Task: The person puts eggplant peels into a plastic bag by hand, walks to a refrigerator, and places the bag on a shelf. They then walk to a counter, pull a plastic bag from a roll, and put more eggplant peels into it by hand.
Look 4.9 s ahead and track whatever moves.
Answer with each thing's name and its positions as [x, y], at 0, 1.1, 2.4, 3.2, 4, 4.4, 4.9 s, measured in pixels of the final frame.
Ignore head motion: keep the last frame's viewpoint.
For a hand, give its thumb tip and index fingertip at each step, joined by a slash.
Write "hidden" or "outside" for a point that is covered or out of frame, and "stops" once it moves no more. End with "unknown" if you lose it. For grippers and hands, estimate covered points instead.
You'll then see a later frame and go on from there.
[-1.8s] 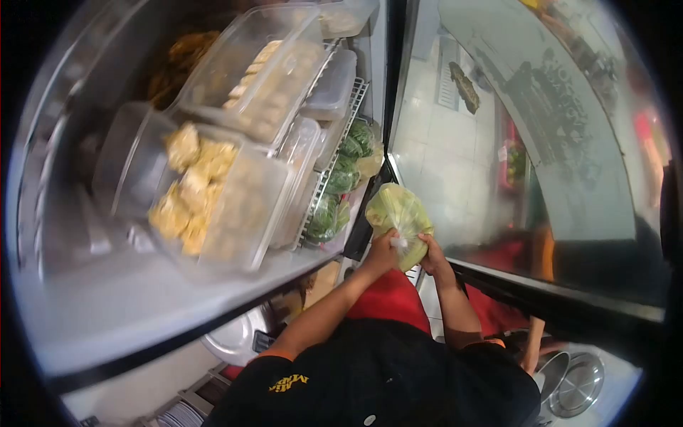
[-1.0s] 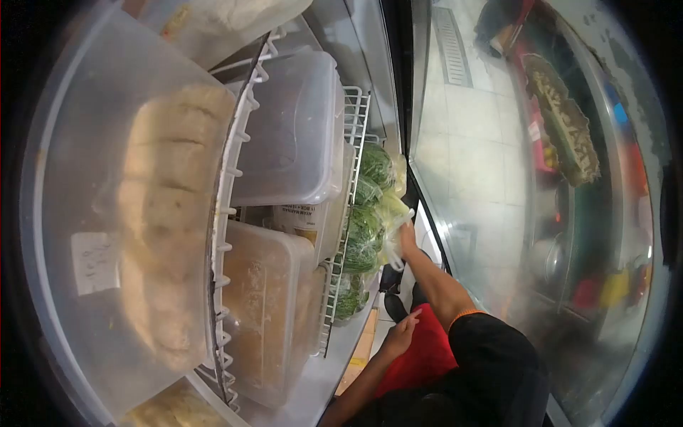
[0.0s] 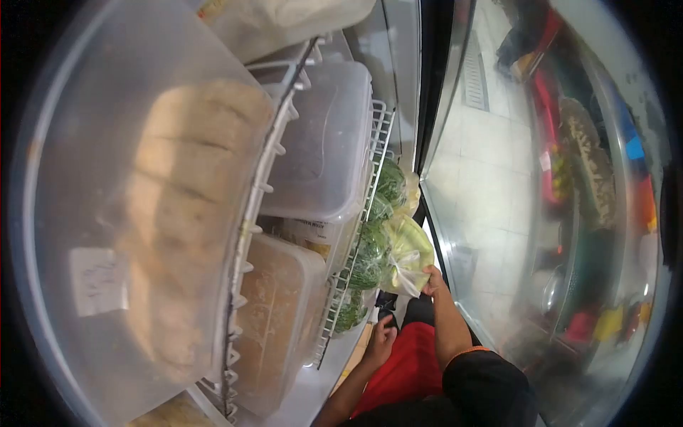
tied bag of pale green peeled vegetables: [408, 254] [458, 278] [422, 89] [368, 102] [368, 102] hidden hidden
glass refrigerator door: [539, 203] [539, 203] [539, 203] [632, 100] [576, 62] [222, 118] [264, 165]
left hand: [395, 329]/[391, 317] [431, 318]/[421, 294] [301, 236]/[276, 211] [455, 362]/[449, 350] outside outside [440, 358]/[430, 341]
right hand: [425, 269]/[412, 261] [488, 300]/[471, 277] [457, 124]/[445, 102] [449, 189]/[459, 169] [483, 364]/[484, 347] [490, 337]/[497, 316] [530, 368]/[527, 369]

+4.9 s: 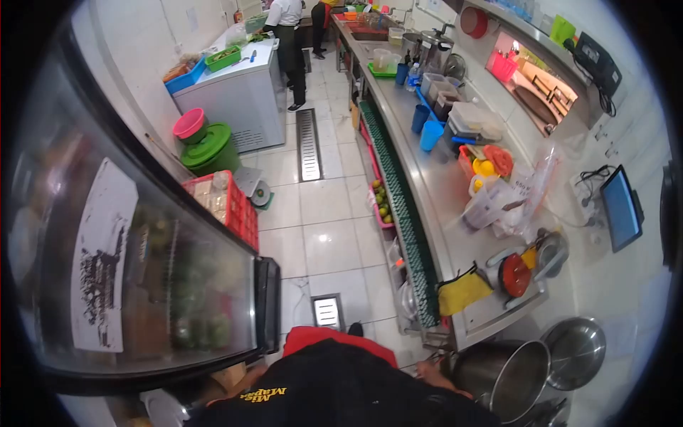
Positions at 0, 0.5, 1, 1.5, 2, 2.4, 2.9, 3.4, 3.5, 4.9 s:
left hand: [274, 366]/[267, 357] [275, 280]/[272, 280] [302, 217]/[300, 219] [273, 301]/[275, 299] [328, 372]/[327, 366] outside outside unknown
right hand: [411, 366]/[412, 367] [377, 333]/[375, 337] [355, 317]/[354, 320] [303, 407]/[305, 407] outside/[297, 423] outside unknown

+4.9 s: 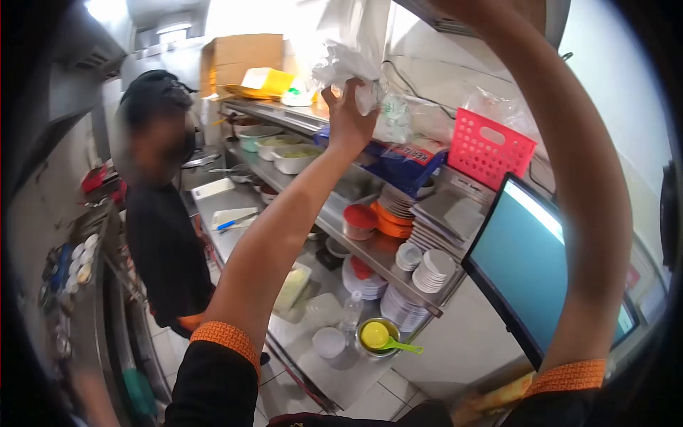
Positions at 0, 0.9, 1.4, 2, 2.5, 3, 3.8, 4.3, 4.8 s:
clear plastic bag: [357, 27] [379, 124] [417, 101] [330, 355] outside outside outside hidden hidden
bundle of white plastic bags: [345, 69] [337, 112] [359, 102] hidden hidden hidden hidden hidden hidden
left hand: [383, 109]/[358, 80] [367, 140]/[376, 132] [379, 118]/[386, 94] [314, 293]/[349, 254] outside outside unknown
right hand: outside [350, 115]/[364, 111] [419, 75]/[424, 78] [352, 410]/[380, 416] unknown

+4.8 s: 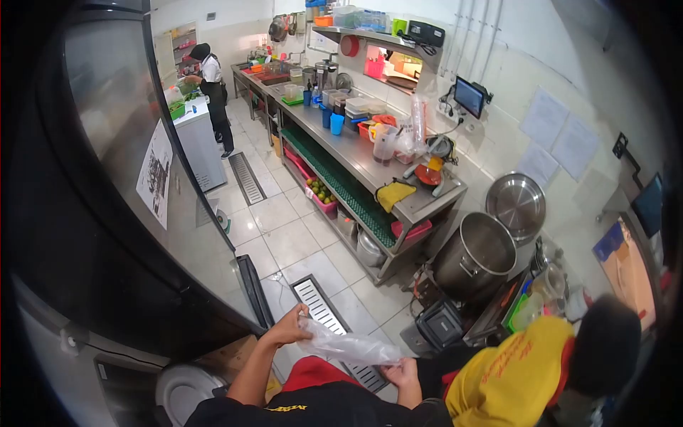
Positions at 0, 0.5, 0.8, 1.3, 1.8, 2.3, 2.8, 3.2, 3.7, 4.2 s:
clear plastic bag: [350, 346] [287, 257] [261, 227] [255, 163] [216, 147] [203, 117] [191, 103] [192, 92] [196, 83] [163, 93]
left hand: [309, 332]/[308, 315] [252, 269]/[251, 264] [224, 227]/[224, 226] [236, 179]/[235, 182] [205, 158]/[205, 156] [196, 110]/[198, 108] [179, 106]/[178, 108] [182, 94]/[178, 95] [191, 85]/[192, 84] [154, 100]/[155, 98]
right hand: [397, 352]/[388, 345] [323, 240]/[315, 237] [299, 211]/[300, 206] [274, 139]/[269, 144] [225, 136]/[224, 137] [212, 119]/[212, 117] [202, 96]/[199, 98] [203, 89]/[202, 91] [193, 88]/[194, 85] [172, 91]/[171, 91]

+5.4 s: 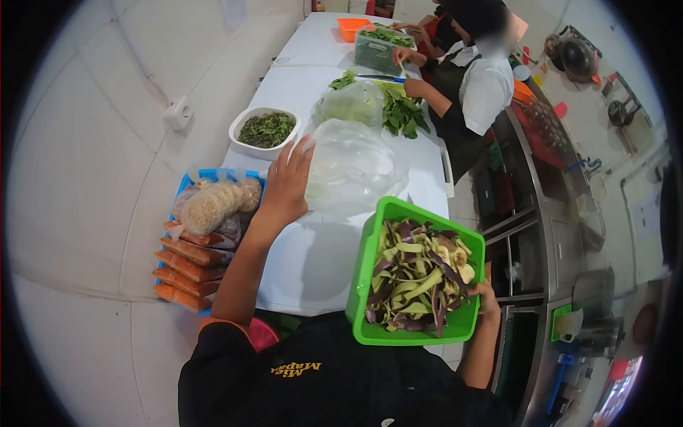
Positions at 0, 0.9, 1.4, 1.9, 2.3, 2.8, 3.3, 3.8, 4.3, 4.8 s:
clear plastic bag: [350, 169] [353, 169] [348, 168] [362, 181] [357, 208] [323, 234] [325, 229] [338, 228] [340, 231] [349, 233]
green plastic tub: [416, 273] [395, 227] [387, 228] [393, 231] [401, 231] [378, 235] [384, 213] [365, 182] [347, 180] [336, 189]
pile of eggplant peels: [418, 275] [398, 226] [387, 228] [395, 235] [406, 232] [377, 235] [374, 221] [345, 199] [321, 202] [329, 198]
left hand: [294, 189]/[312, 144] [329, 228]/[356, 207] [313, 227]/[320, 222] [338, 220]/[330, 215] [361, 257]/[352, 252] [337, 210]/[343, 204] [346, 198]/[346, 166] [335, 198]/[331, 165] [321, 216]/[314, 202] [333, 213]/[318, 174]
right hand: [470, 288]/[461, 272] [436, 263]/[424, 250] [420, 269]/[416, 255] [423, 273]/[420, 259] [440, 240]/[460, 229] [416, 232]/[435, 216] [410, 206]/[435, 171] [362, 173]/[372, 123] [363, 191]/[363, 129] [366, 201]/[363, 131]

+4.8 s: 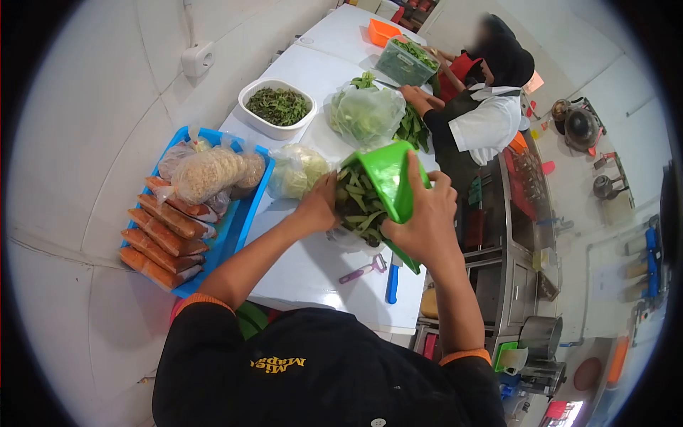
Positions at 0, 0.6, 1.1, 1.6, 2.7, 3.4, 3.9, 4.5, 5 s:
green plastic tub: [388, 201] [397, 196] [398, 190] [436, 191] [437, 225] [421, 197] [421, 201] [416, 178] [407, 142]
pile of eggplant peels: [360, 203] [356, 213] [351, 215] [351, 215] hidden hidden hidden hidden [363, 238]
left hand: [337, 213]/[333, 169] [332, 220]/[326, 178] [329, 220]/[327, 180] [323, 231]/[327, 190] [382, 204]/[391, 205] [364, 217]/[369, 199] [367, 229]/[368, 194] [355, 218]/[360, 193] [361, 187]/[338, 131]
right hand: [398, 217]/[419, 151] [413, 232]/[440, 154] [429, 248]/[469, 172] [462, 245]/[514, 187] [491, 247]/[504, 232] [388, 219]/[383, 204] [385, 218]/[377, 201] [364, 239]/[365, 229] [355, 200]/[352, 197]

